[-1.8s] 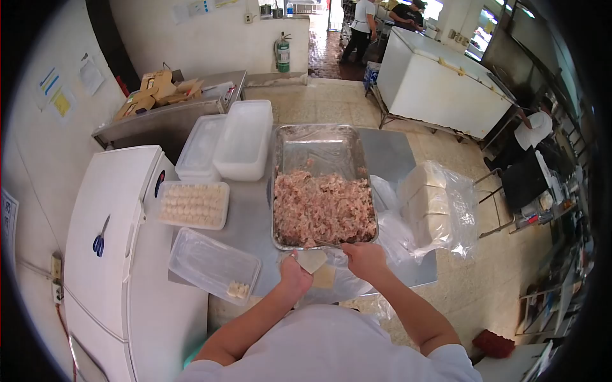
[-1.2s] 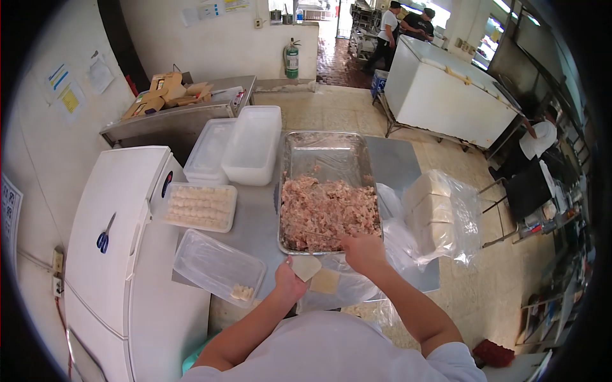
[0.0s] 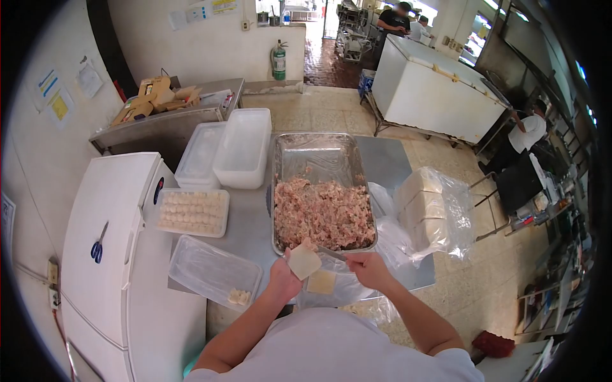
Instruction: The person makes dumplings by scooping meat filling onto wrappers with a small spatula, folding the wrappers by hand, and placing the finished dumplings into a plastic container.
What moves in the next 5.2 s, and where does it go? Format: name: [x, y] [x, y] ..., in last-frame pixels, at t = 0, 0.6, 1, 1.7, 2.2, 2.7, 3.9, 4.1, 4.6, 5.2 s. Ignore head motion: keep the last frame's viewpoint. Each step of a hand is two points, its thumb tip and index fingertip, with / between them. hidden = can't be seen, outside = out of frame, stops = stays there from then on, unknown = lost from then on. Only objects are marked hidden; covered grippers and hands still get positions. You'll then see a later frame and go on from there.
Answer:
small metal spatula: [337, 256] [336, 251] [352, 242] [339, 249] [333, 257] [356, 260] [293, 266] [278, 270] [264, 270] [258, 263]
dumpling wrapper: [304, 263] [310, 238] [318, 232] [320, 229] [318, 238] [336, 269] [203, 269] [220, 284] [226, 291] [232, 292]
left hand: [285, 249]/[303, 246] [293, 229]/[311, 226] [298, 216]/[317, 215] [312, 212]/[329, 213] [322, 253]/[321, 242] [344, 274]/[341, 269] [211, 271]/[207, 274] [225, 291]/[216, 289] stops
right hand: [349, 263]/[343, 258] [355, 270]/[345, 256] [366, 265]/[363, 252] [353, 267]/[347, 257] [345, 273]/[340, 261] [354, 281]/[354, 274] [297, 287]/[297, 289] [281, 290]/[282, 292] [268, 288]/[274, 292] [251, 286]/[258, 289]

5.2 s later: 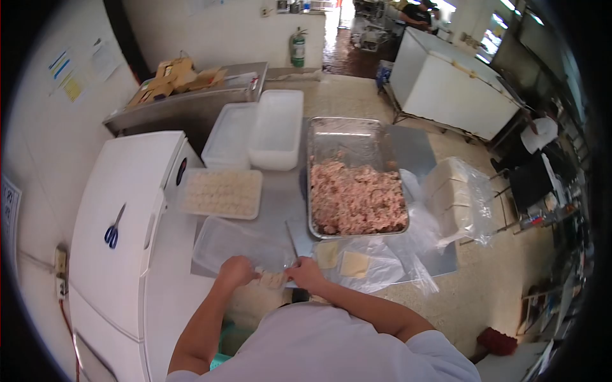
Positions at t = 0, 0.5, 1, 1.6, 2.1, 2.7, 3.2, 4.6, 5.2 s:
small metal spatula: [294, 245] [355, 254] [399, 258] [381, 256] [372, 246] [372, 243] [372, 247] [395, 217] [386, 223]
dumpling wrapper: [355, 265] [355, 265] [362, 267] [362, 266] [358, 268] [358, 267] [354, 266] [340, 254] [330, 249]
left hand: [259, 279]/[248, 272] [333, 269]/[329, 267] [366, 276]/[360, 270] [361, 260]/[359, 260] [359, 261]/[359, 259] [361, 259]/[359, 257] [352, 257]/[351, 260] [331, 241]/[345, 240] [318, 236]/[330, 237]
right hand: [286, 270]/[293, 273] [350, 265]/[352, 273] [394, 274]/[392, 282] [379, 269]/[377, 274] [366, 263]/[363, 266] [365, 261]/[362, 263] [367, 259]/[364, 258] [409, 225]/[404, 222] [404, 230]/[396, 224]

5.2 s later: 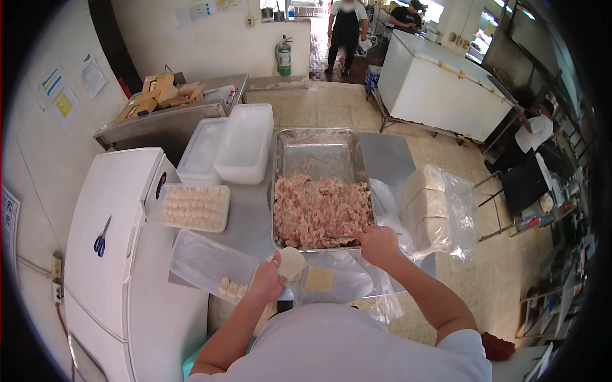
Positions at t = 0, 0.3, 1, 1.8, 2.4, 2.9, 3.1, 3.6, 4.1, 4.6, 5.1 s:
small metal spatula: [348, 238] [347, 244] [329, 243] [317, 248] [304, 254] [311, 257] [304, 251] [272, 251] [255, 265] [254, 268] [253, 269]
dumpling wrapper: [291, 263] [285, 264] [309, 235] [299, 232] [282, 237] [288, 258] [290, 272] [224, 265] [215, 274] [216, 284] [220, 285]
left hand: [274, 251]/[289, 251] [270, 252]/[286, 251] [291, 228]/[309, 224] [280, 223]/[299, 220] [290, 254]/[291, 243] [309, 269]/[297, 261] [307, 281]/[292, 270] [232, 258]/[231, 270] [215, 281]/[210, 278] [218, 284]/[208, 280] [221, 283]/[213, 280]
right hand: [367, 245]/[359, 238] [363, 249]/[358, 246] [349, 257]/[340, 248] [339, 263]/[327, 251] [326, 268]/[314, 259] [312, 273]/[311, 265] [302, 273]/[302, 272] [276, 273]/[276, 272] [262, 285]/[261, 283] [253, 287]/[259, 290] [248, 286]/[254, 287]

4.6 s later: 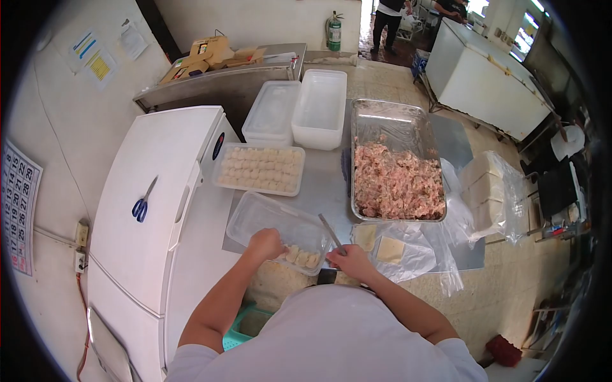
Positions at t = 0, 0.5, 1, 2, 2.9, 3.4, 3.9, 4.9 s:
small metal spatula: [333, 235] [329, 237] [328, 237] [395, 239] [408, 238] [432, 213] [420, 214] [417, 211]
dumpling wrapper: [390, 250] [390, 250] [390, 250] [387, 250] [390, 249] [363, 242] [366, 245] [382, 202]
left hand: [288, 252]/[275, 248] [292, 251]/[281, 248] [310, 260]/[307, 260] [377, 254]/[375, 250] [390, 244]/[391, 244] [361, 234]/[369, 231] [362, 235]/[372, 232] [373, 195]/[386, 190]
right hand: [330, 256]/[334, 260] [323, 254]/[327, 256] [321, 253]/[325, 255] [392, 250]/[392, 255] [403, 255]/[404, 255] [444, 217]/[438, 209] [436, 221]/[431, 216] [437, 231]/[428, 215]

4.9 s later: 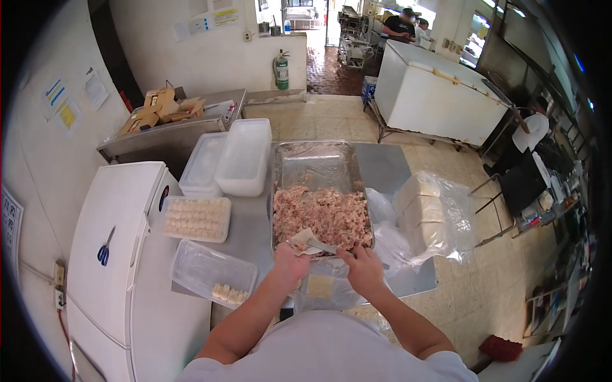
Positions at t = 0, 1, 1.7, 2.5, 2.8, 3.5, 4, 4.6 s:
small metal spatula: [328, 248] [321, 251] [349, 262] [322, 261] [311, 266] [302, 255] [267, 251] [244, 271]
dumpling wrapper: [304, 242] [295, 242] [299, 243] [311, 246] [293, 253] [283, 277] [220, 274] [207, 287]
left hand: [288, 237]/[302, 231] [274, 235]/[292, 229] [281, 235]/[297, 230] [296, 229]/[315, 237] [301, 264]/[299, 258] [298, 286]/[292, 282] [232, 266]/[232, 278] [207, 287]/[203, 285]
right hand: [354, 265]/[340, 252] [344, 271]/[332, 257] [358, 276]/[353, 270] [334, 284]/[329, 270] [326, 283]/[316, 272] [297, 280]/[299, 281] [266, 274]/[267, 277] [246, 288]/[253, 293]

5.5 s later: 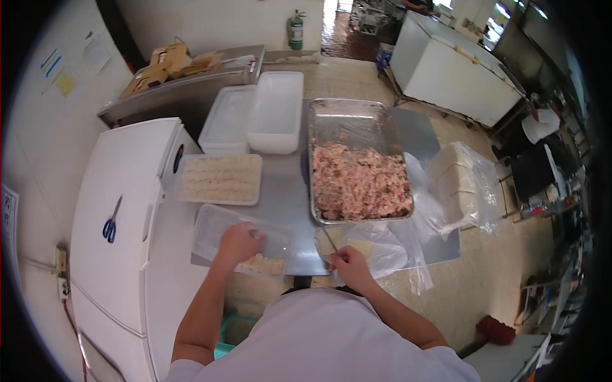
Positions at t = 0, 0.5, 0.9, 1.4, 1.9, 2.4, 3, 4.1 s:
small metal spatula: [332, 243] [395, 243] [383, 242] [391, 235] [403, 213] [387, 218] [380, 223] [372, 213]
dumpling wrapper: [361, 251] [367, 250] [368, 248] [344, 239] [342, 244] [340, 239] [354, 208] [358, 198]
left hand: [264, 238]/[258, 237] [367, 256]/[362, 253] [366, 251]/[366, 251] [332, 228]/[340, 226] [329, 233]/[341, 231] [328, 227]/[343, 224] [338, 202]/[355, 197] [343, 181]/[364, 183]
right hand: [333, 256]/[335, 259] [395, 262]/[393, 265] [387, 257]/[388, 262] [399, 249]/[392, 248] [417, 224]/[414, 221] [401, 222]/[395, 220] [398, 244]/[390, 229] [389, 231]/[381, 218]

